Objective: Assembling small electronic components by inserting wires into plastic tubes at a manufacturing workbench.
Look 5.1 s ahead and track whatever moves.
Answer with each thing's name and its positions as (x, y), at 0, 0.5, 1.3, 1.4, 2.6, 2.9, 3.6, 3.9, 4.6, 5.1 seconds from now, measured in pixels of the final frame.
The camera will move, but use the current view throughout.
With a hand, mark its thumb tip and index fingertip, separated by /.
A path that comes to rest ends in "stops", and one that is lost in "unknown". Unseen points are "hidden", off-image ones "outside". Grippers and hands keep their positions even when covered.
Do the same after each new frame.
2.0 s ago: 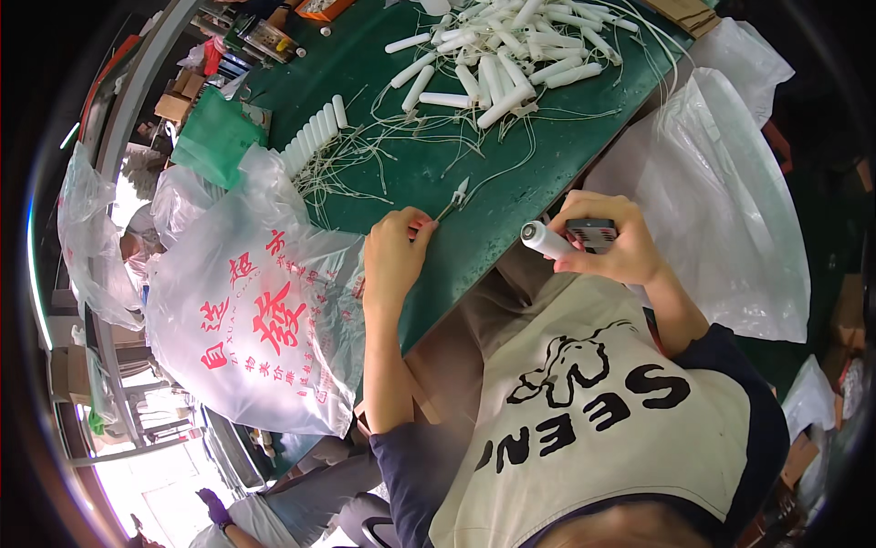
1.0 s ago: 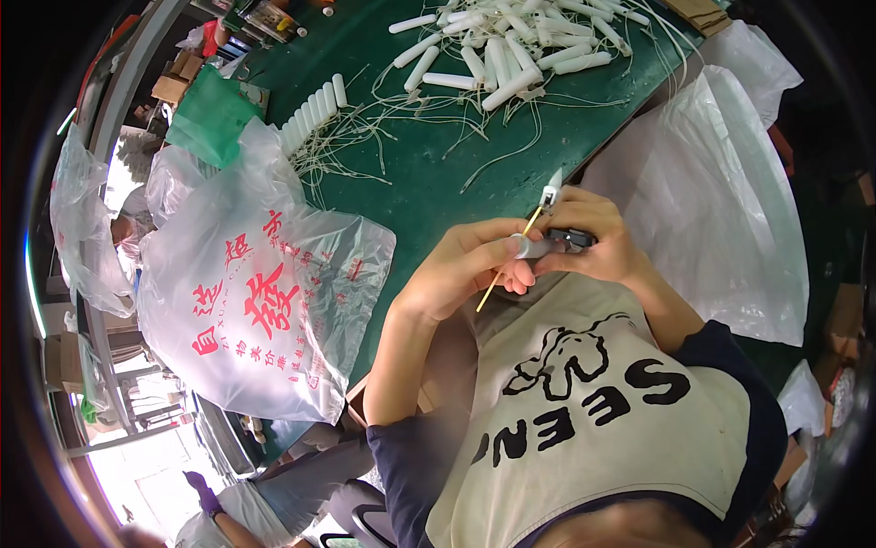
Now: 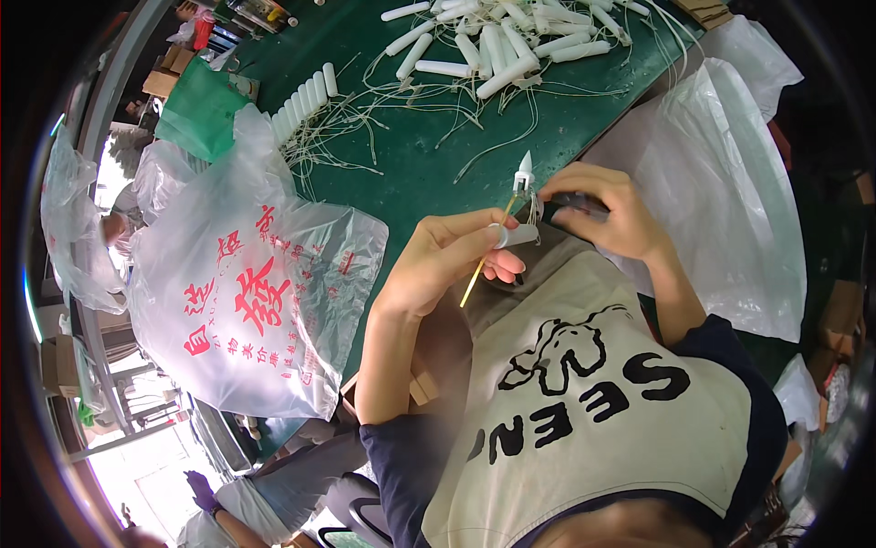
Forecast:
small remote control: (578, 203) (572, 208) (534, 203) (538, 201) (622, 149) (606, 145) (605, 152) (607, 155) (605, 169) (607, 170)
brass rod with white flame tip: (512, 203) (492, 190) (449, 186) stops
white plastic tube with wires: (515, 236) (537, 210) (506, 189) (507, 189) (319, 112) hidden hidden hidden hidden hidden
left hand: (495, 228)/(516, 226) (472, 207)/(485, 207) (482, 141)/(512, 166) (485, 145)/(514, 171) (311, 67)/(328, 100) (280, 101)/(276, 132) (274, 120)/(251, 136) (287, 153)/(268, 157) (413, 68)/(394, 69) (402, 83)/(389, 94)
right hand: (562, 204)/(549, 191) (549, 212)/(544, 192) (540, 187)/(518, 167) (544, 184)/(522, 163) (580, 145)/(586, 117) (575, 141)/(576, 126) (578, 145)/(575, 132) (581, 148)/(578, 135) (579, 165)/(577, 151) (583, 163)/(580, 155)

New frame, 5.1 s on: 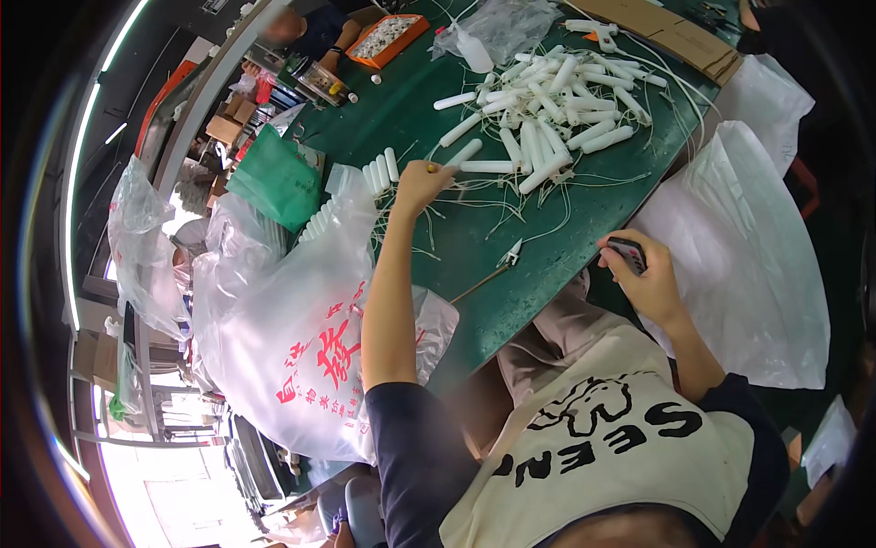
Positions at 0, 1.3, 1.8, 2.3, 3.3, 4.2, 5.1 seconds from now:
small remote control: (627, 255) (526, 207) (573, 175) (569, 178) hidden (539, 287) (545, 286)
white plastic tube with wires: (463, 155) (479, 194) (544, 145) (536, 168) (676, 187) (498, 304) (510, 303)
small yellow battery: hidden (431, 237) (407, 238) (471, 243) hidden hidden (476, 294)
left hand: (453, 172)/(442, 181) (462, 211)/(465, 195) (435, 211)/(434, 199) (516, 242)/(506, 228) (480, 268)/(449, 239) (464, 280)/(457, 242) (464, 269)/(474, 234)
right hand: (606, 251)/(604, 243) (489, 215)/(479, 189) (538, 152)/(532, 131) (535, 170)/(529, 149) (694, 212)/(661, 164) (519, 320)/(514, 287) (520, 314)/(518, 285)

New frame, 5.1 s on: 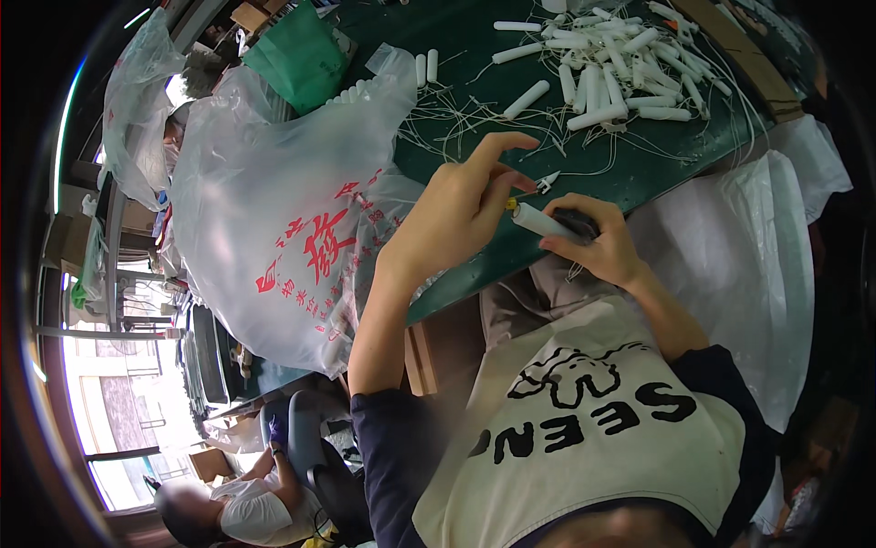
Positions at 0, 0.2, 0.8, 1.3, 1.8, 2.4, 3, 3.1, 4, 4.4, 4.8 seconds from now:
small remote control: (576, 223) (571, 231) (604, 221) (603, 222) (600, 231) (623, 218) (636, 226) (637, 227) (641, 236) (625, 224) (594, 229)
brass rod with white flame tip: (530, 192) (530, 192) (527, 194) (575, 182) (576, 198) (576, 205) (581, 215) (583, 214) (587, 214) (583, 208) (570, 194)
white plastic tube with wires: (543, 226) (543, 232) (573, 213) (573, 216) (571, 228) (565, 234) (566, 240) (567, 241) (576, 245) (574, 240) (565, 227)
left hand: (506, 173)/(528, 140) (525, 193)/(541, 163) (500, 196)/(495, 189) (538, 194)/(538, 198) (543, 215)/(543, 221) (548, 221)/(569, 220) (555, 229)/(570, 228) (556, 231)/(572, 230) (562, 230)/(576, 231) (559, 226)/(574, 228) (546, 211)/(563, 213)
right hand: (542, 244)/(548, 213) (540, 250)/(546, 218) (572, 229)/(580, 206) (570, 230)/(580, 207) (564, 244)/(576, 215) (597, 214)/(594, 204) (638, 200)/(619, 201) (637, 202)/(617, 204) (639, 210)/(622, 215) (618, 214)/(599, 206) (571, 244)/(573, 213)

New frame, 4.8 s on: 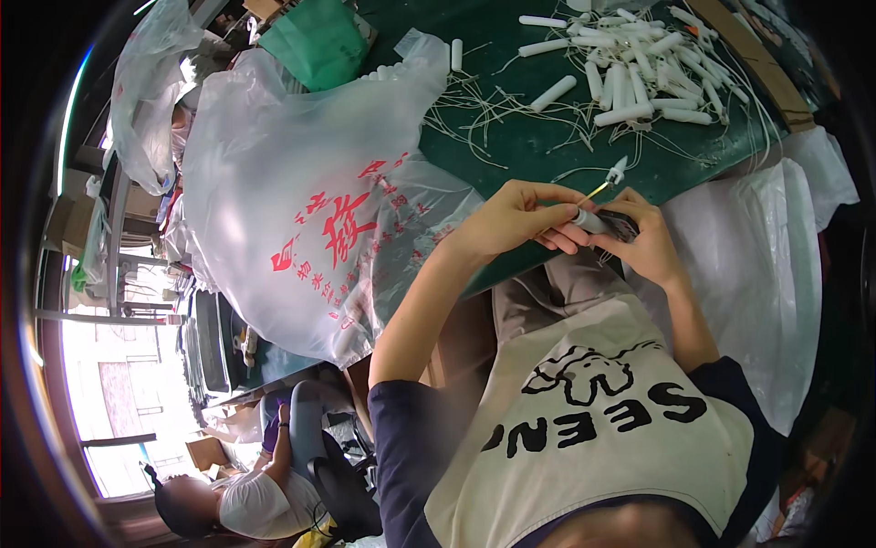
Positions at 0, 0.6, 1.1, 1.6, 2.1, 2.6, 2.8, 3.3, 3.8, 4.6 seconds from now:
small remote control: (617, 226) (663, 210) (658, 201) (629, 218) (634, 212) (664, 198) (651, 203) (698, 196) (699, 200) (711, 210)
brass rod with white flame tip: (598, 189) (538, 177) stops
white plastic tube with wires: (590, 222) (644, 194) (635, 184) (606, 208) (607, 202) (646, 175) (626, 170) (499, 54) (449, 49) (443, 70)
left hand: (575, 205)/(589, 208) (530, 176)/(528, 172) (538, 178)/(532, 170) (596, 162)/(611, 196) (592, 165)/(601, 201) (615, 176)/(607, 171) (621, 205)/(610, 179) (498, 34)/(493, 46) (458, 32)/(442, 51) (384, 78)/(356, 83)
right hand: (594, 240)/(597, 209) (637, 211)/(641, 193) (638, 196)/(639, 179) (636, 217)/(622, 190) (639, 210)/(627, 184) (641, 191)/(646, 169) (622, 202)/(634, 184) (680, 177)/(681, 171) (684, 187)/(688, 180) (697, 196)/(699, 189)

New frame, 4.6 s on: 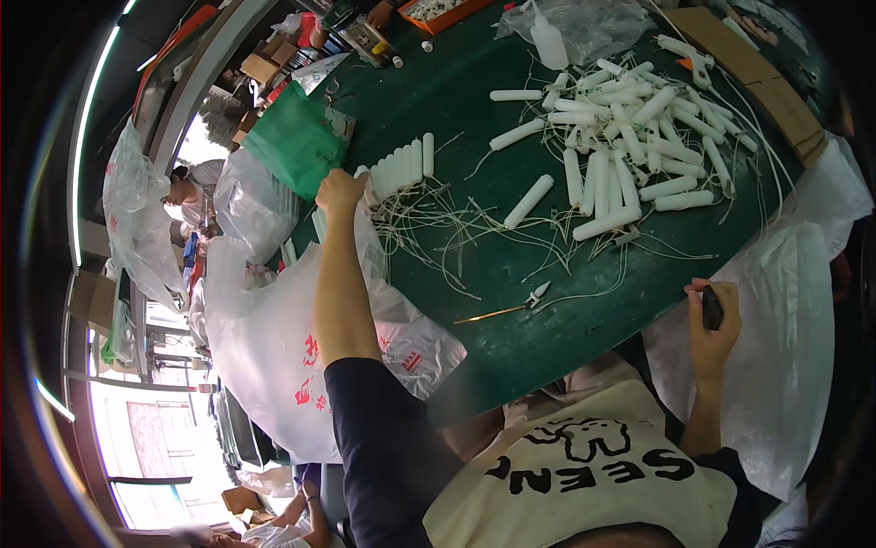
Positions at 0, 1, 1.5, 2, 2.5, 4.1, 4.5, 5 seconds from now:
small remote control: (710, 307) (696, 318) (696, 333) (708, 386) (616, 383) (604, 377) (608, 374) (613, 374)
white plastic tube with wires: (528, 200) (528, 200) (448, 97) (555, 469) (573, 386) (552, 380) (559, 377) (566, 375)
left hand: (369, 174)/(344, 180) (505, 164)/(475, 163) (459, 103)/(444, 109) (549, 442)/(561, 404) (528, 385)/(522, 331) (527, 363)/(533, 308) (529, 327)/(519, 283) (499, 303)/(497, 297)
right hand: (695, 292)/(698, 284) (683, 302)/(689, 295) (682, 319)/(689, 311) (678, 404)/(665, 358) (570, 398)/(581, 372) (570, 383)/(580, 361) (574, 383)/(584, 362) (580, 378)/(589, 360)

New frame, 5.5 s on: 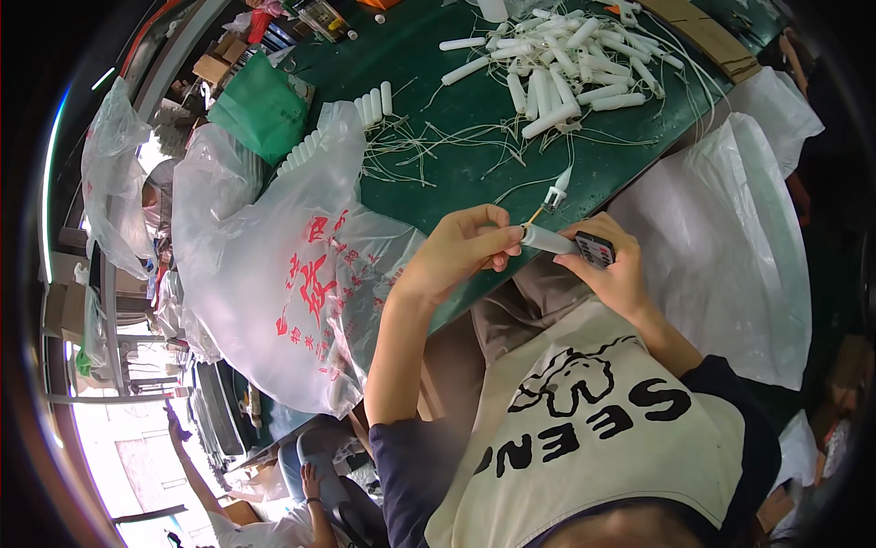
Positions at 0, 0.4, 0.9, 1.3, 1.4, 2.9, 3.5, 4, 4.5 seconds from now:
small remote control: (594, 248) (594, 253) (642, 240) (646, 246) (645, 246) (592, 244) (588, 238) (611, 216) (654, 231)
brass rod with white flame tip: (537, 212) (539, 227) (535, 229) (537, 235) (541, 238) hidden hidden (468, 237) (468, 237)
white plastic tube with wires: (549, 241) (549, 253) (542, 254) (543, 258) (544, 260) (554, 229) (550, 225) (569, 193) (420, 88)
left hand: (515, 230)/(515, 230) (526, 245)/(543, 243) (520, 246)/(538, 240) (524, 252)/(539, 249) (526, 254)/(541, 253) (539, 177)/(565, 210) (542, 176)/(563, 215) (582, 212)/(581, 185) (413, 68)/(427, 90)
right hand: (561, 256)/(567, 236) (565, 265)/(567, 239) (646, 210)/(627, 211) (642, 218)/(635, 237) (644, 218)/(637, 237) (590, 230)/(582, 212) (586, 223)/(577, 207) (586, 206)/(600, 180) (613, 215)/(640, 200)

